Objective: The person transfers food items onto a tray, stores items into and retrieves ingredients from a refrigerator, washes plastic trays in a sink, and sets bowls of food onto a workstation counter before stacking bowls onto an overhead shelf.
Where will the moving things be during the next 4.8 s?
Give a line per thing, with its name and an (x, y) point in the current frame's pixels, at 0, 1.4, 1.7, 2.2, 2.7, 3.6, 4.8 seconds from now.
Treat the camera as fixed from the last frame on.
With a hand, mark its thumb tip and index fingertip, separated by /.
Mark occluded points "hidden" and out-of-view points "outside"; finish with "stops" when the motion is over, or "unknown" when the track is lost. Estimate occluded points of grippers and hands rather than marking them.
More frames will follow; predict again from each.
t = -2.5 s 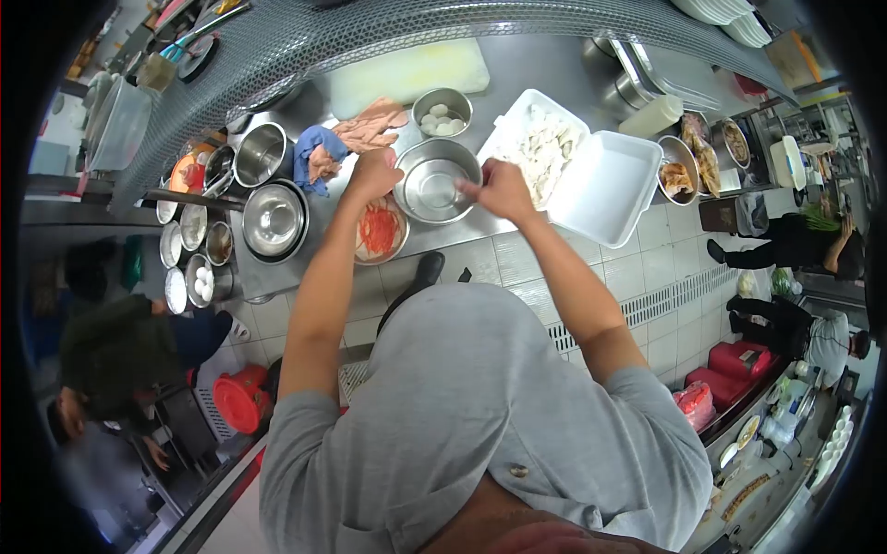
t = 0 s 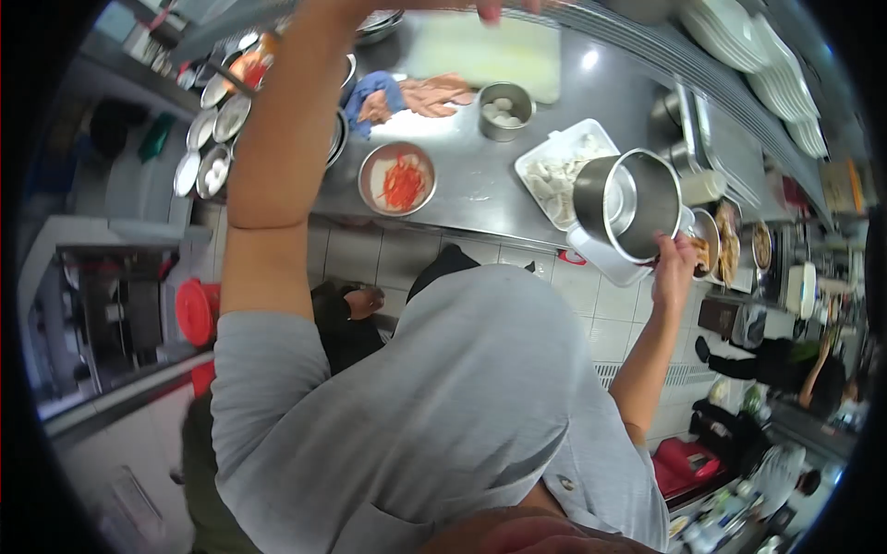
small empty steel pot: (626, 205) (621, 105) stops
steel bowl of red pepper and onion slices: (396, 179) (364, 153) (366, 161) (407, 146) (420, 139) stops
steel bowl of carrot slices: hidden (407, 179) (415, 179) (474, 199) (478, 184) stops
short stack of white square bowls: (804, 132) (804, 132) (804, 132) (804, 132) (804, 132) (804, 132) (837, 157)
left hand: outside (329, 164)/(326, 175) (331, 172)/(327, 178) (375, 155)/(374, 158) (411, 152)/(413, 146) (834, 187)/(820, 141) (847, 195)/(839, 161)
right hand: (662, 231)/(656, 228) (484, 163)/(494, 175) (439, 182)/(439, 195) (496, 215)/(497, 223) (544, 248)/(544, 236) (847, 172)/(835, 156) (846, 146)/(837, 137)

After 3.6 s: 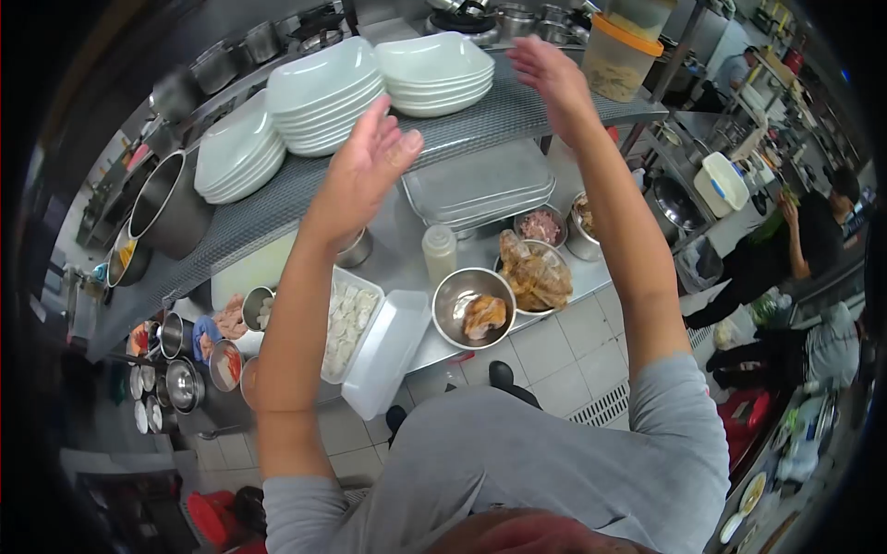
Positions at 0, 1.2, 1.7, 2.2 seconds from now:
short stack of white square bowls: (435, 73) (509, 49) (507, 57) (507, 57)
left hand: (411, 136)/(387, 102) (534, 74)/(492, 54) (484, 95)/(456, 73) (307, 59)/(307, 54)
right hand: (534, 43)/(515, 48) (533, 14)/(512, 22) (560, 24)/(561, 22) (366, 139)/(408, 87)

